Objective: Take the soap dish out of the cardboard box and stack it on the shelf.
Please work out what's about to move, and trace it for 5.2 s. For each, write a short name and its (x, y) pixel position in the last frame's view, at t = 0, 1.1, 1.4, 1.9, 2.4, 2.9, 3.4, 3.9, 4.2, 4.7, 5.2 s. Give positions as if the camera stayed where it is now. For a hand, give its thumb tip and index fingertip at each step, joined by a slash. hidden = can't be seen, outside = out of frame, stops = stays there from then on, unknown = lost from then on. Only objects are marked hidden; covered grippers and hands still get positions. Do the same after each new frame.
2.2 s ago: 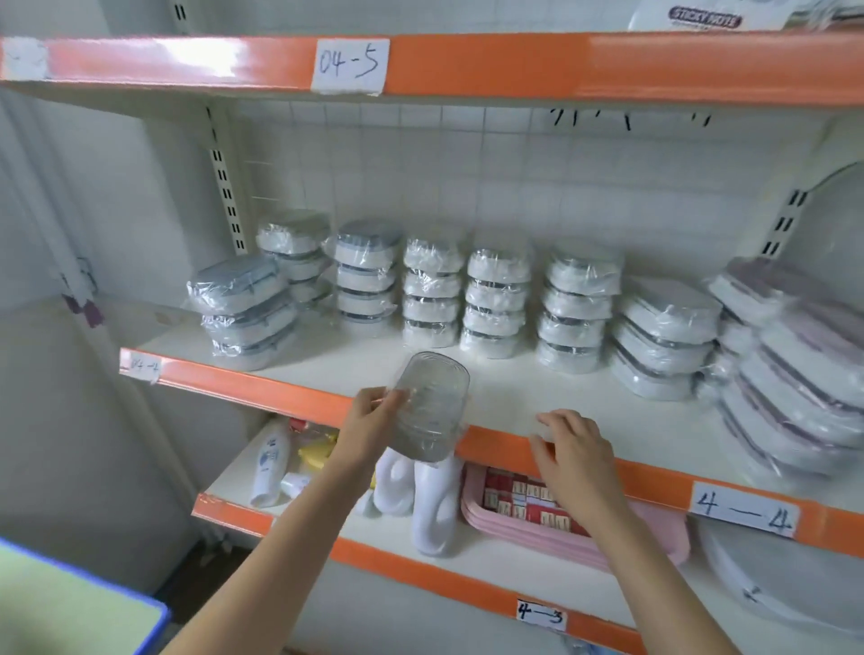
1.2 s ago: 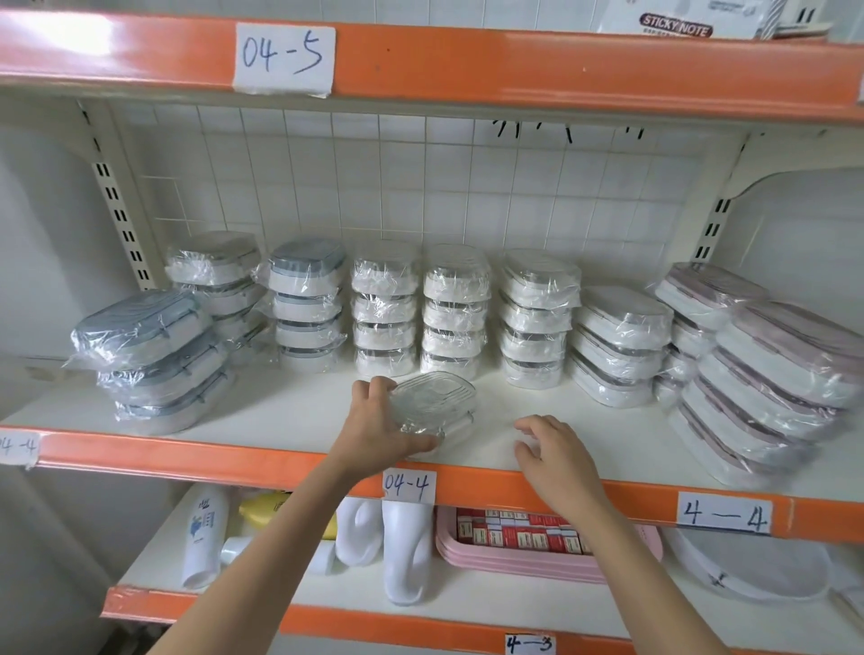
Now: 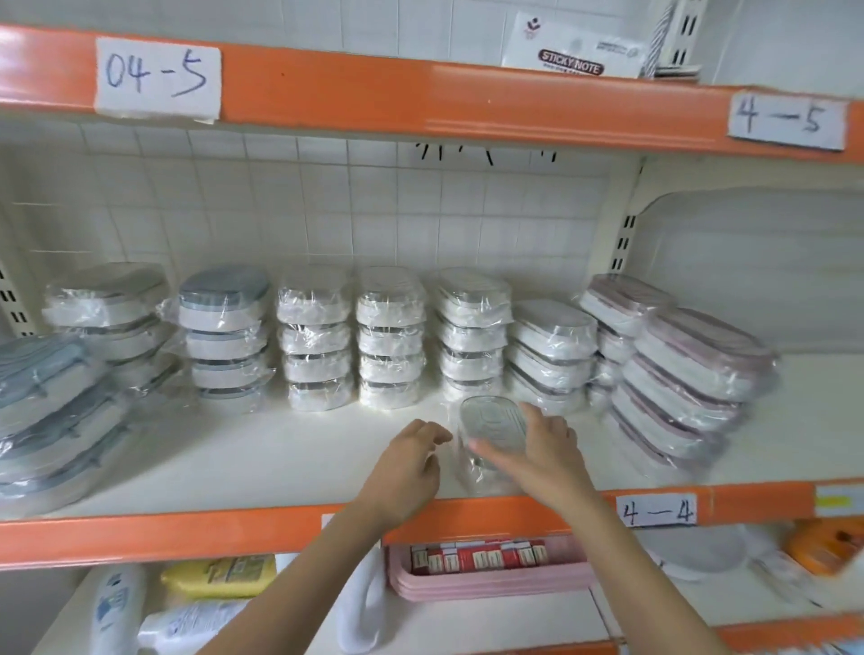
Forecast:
grey-lidded wrapped soap dish: (490, 435) (550, 302) stops
stack of pink-lidded soap dishes: (682, 392) (682, 392) (682, 392) (682, 392) (717, 397) (642, 395) (392, 396) (187, 400) (179, 397) (155, 408) (155, 408)
left hand: (426, 451)/(449, 428) (411, 434)/(406, 411) (424, 431)/(422, 409) (589, 413)/(581, 397) (745, 353)/(662, 330) (701, 364)/(627, 353) (379, 368)/(386, 366) (69, 372)/(92, 364) (45, 392)/(77, 400) (319, 439)/(305, 414) (595, 367)/(580, 344)
right hand: (470, 439)/(518, 401) (535, 300)/(554, 278) (542, 301)/(564, 279) (730, 310)/(737, 285) (751, 351)/(730, 322) (726, 365)/(644, 380) (458, 360)/(424, 365) (188, 366)/(208, 359) (196, 373)/(206, 370) (390, 417)/(379, 394) (652, 355)/(642, 335)

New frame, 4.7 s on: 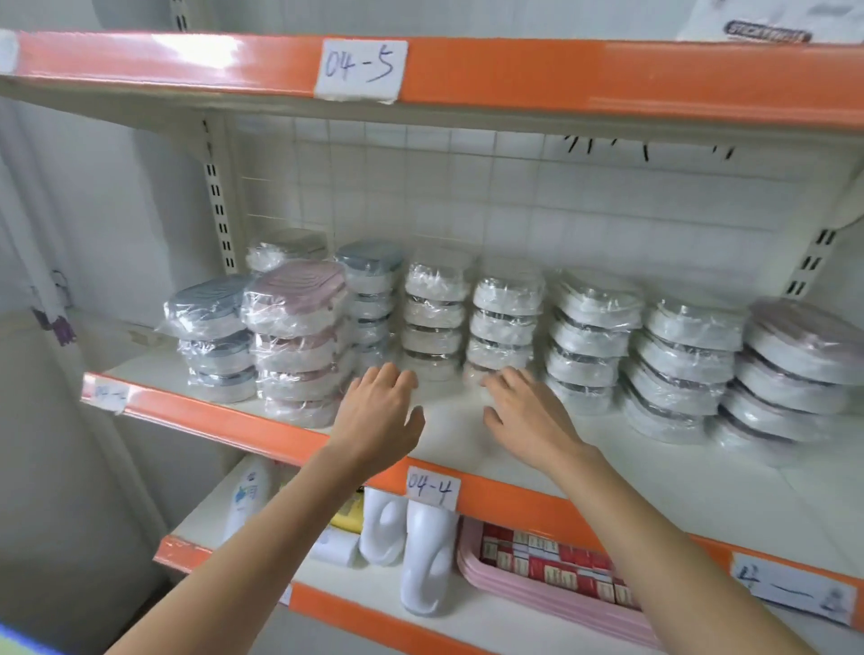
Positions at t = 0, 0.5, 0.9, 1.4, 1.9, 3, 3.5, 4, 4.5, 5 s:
left hand: (421, 400)/(414, 376) (738, 399)/(722, 370) (840, 366)/(787, 372) (818, 380)/(763, 356) (777, 410)/(744, 420) (682, 408)/(622, 386) (611, 389)/(555, 363) (593, 393)/(552, 372) (641, 410)/(628, 390) (684, 365)/(640, 318)
right hand: (488, 398)/(482, 375) (826, 401)/(816, 375) outside (854, 367)/(832, 356) (789, 412)/(786, 403) (798, 439)/(829, 425) (644, 398)/(710, 365) (643, 387)/(714, 366) (644, 392)/(694, 387) (676, 325)/(729, 275)

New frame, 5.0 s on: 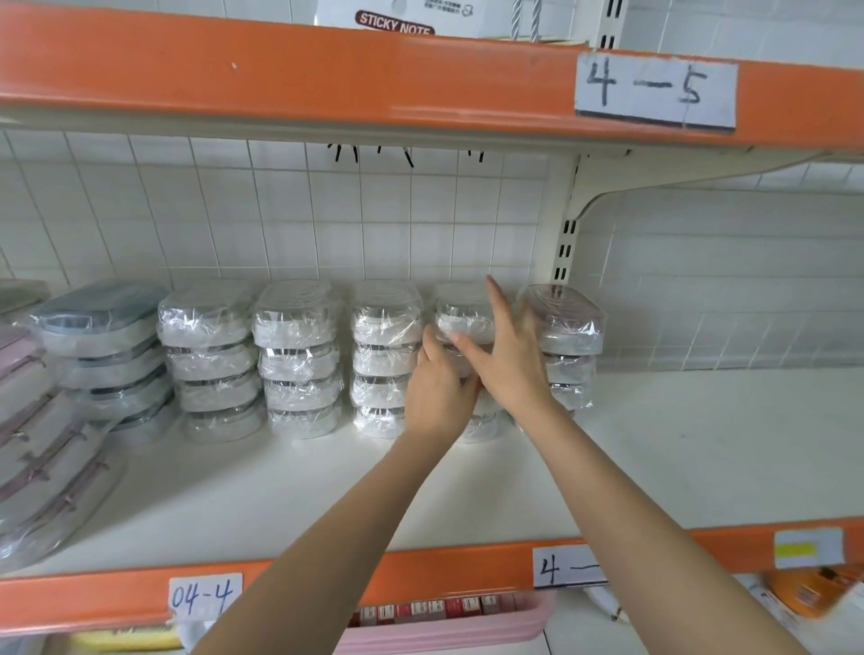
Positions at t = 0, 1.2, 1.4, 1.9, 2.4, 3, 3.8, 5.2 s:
grey-lidded wrapped soap dish: (466, 312) (404, 319) stops
stack of pink-lidded soap dishes: (43, 452) (43, 452) (43, 452) (43, 452) (26, 447) (33, 441) (33, 437) (58, 447)
left hand: (473, 367)/(430, 326) (327, 422)/(277, 403) (270, 419)/(227, 413) (213, 419)/(179, 396) outside outside outside outside
right hand: (454, 330)/(490, 273) (347, 428)/(377, 400) (304, 420)/(335, 398) (230, 410)/(235, 396) (55, 364)/(23, 339) outside outside/(27, 354) (52, 295)/(92, 294)

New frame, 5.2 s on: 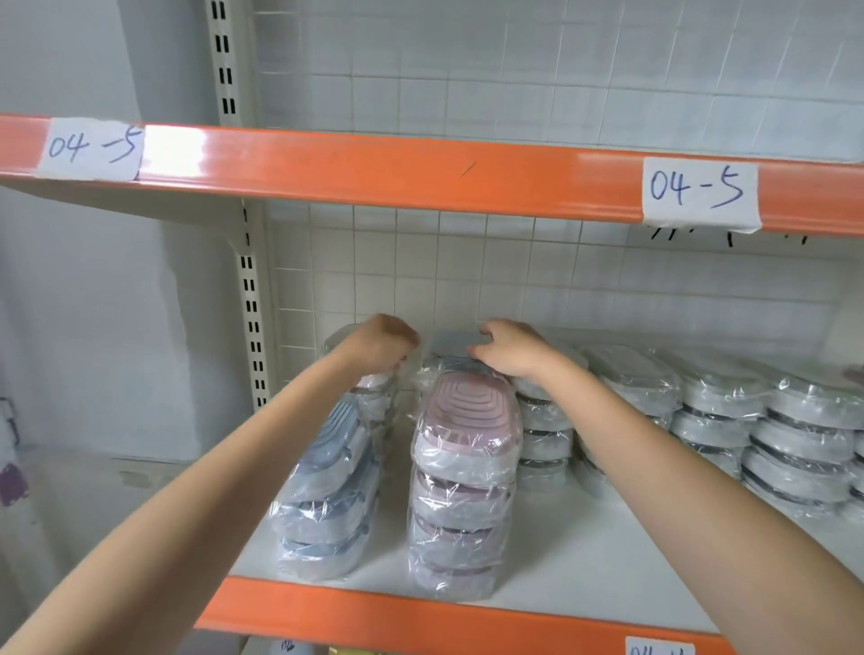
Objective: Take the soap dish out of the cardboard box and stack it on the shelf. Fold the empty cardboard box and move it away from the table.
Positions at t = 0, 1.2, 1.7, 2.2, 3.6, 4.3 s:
short stack of blue-lidded soap dishes: (328, 493) (332, 481) (334, 473) (338, 487) hidden hidden
left hand: (415, 344)/(418, 354) (375, 493)/(277, 427) (359, 538)/(275, 476) (334, 534)/(264, 495) unknown
right hand: (468, 349)/(476, 347) (393, 460)/(421, 393) (425, 491)/(462, 400) (458, 480)/(474, 394) unknown

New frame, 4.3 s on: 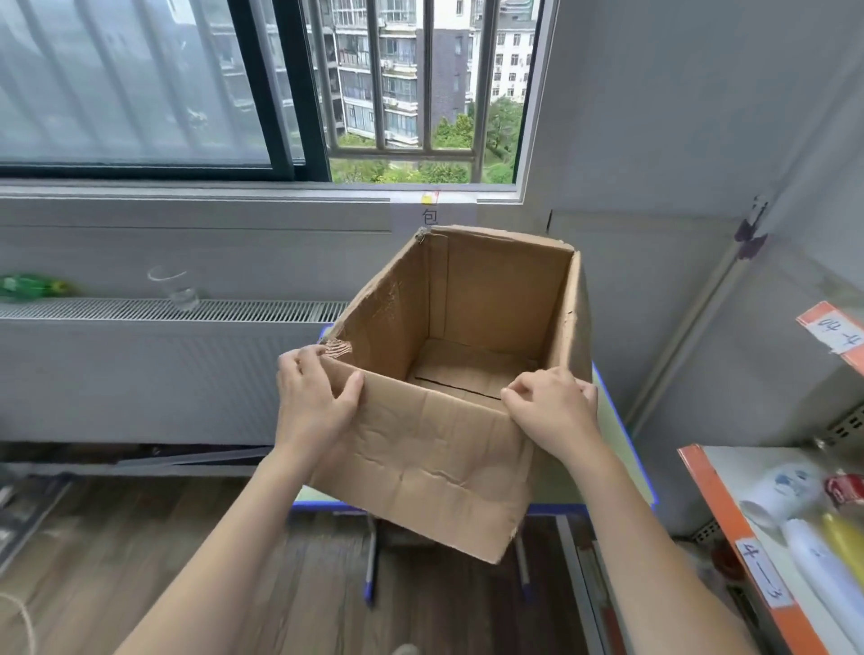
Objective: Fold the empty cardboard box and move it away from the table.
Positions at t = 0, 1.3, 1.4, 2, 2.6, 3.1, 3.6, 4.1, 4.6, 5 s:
brown cardboard box: (452, 378) (451, 361) (449, 351) (413, 328) (412, 317) (417, 316) (467, 330) (488, 367) (458, 373) (446, 370)
left hand: (355, 373)/(322, 352) (482, 397)/(478, 377) (438, 387)/(443, 369) (504, 321)/(493, 319) (481, 294)/(486, 288) (449, 328)/(438, 329) (414, 334)/(406, 314) (452, 392)/(429, 359) (360, 414)/(333, 357) (328, 347)/(275, 262)
right hand: (508, 382)/(503, 393) (555, 345)/(541, 330) (538, 334)/(528, 320) (553, 309)/(553, 301) (555, 284)/(547, 265) (504, 302)/(518, 326) (488, 346)/(498, 372) (454, 380)/(430, 389) (459, 373)/(455, 376) (428, 375)/(421, 364)

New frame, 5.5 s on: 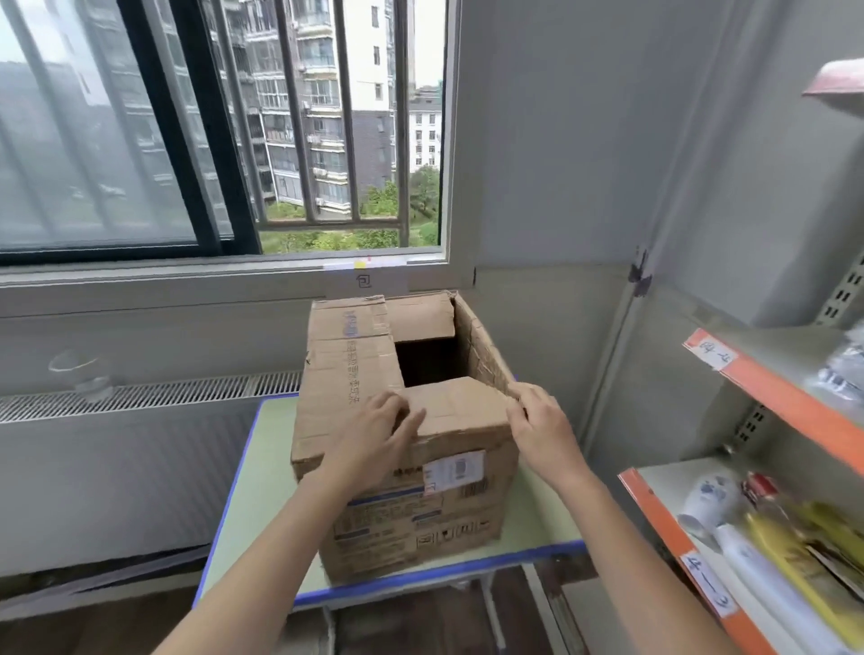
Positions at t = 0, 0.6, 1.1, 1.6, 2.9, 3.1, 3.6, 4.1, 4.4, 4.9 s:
brown cardboard box: (405, 432) (407, 428) (418, 418) (406, 411) (558, 519) (653, 640) outside hidden hidden hidden
left hand: (423, 408)/(415, 400) (418, 393)/(407, 371) (422, 373)/(410, 356) (370, 379)/(322, 361) (531, 445)/(516, 411) (627, 545)/(603, 482) outside unknown
right hand: (510, 398)/(504, 386) (541, 415)/(540, 423) (571, 323)/(586, 292) (425, 392)/(416, 397) (630, 513)/(735, 536) outside outside unknown

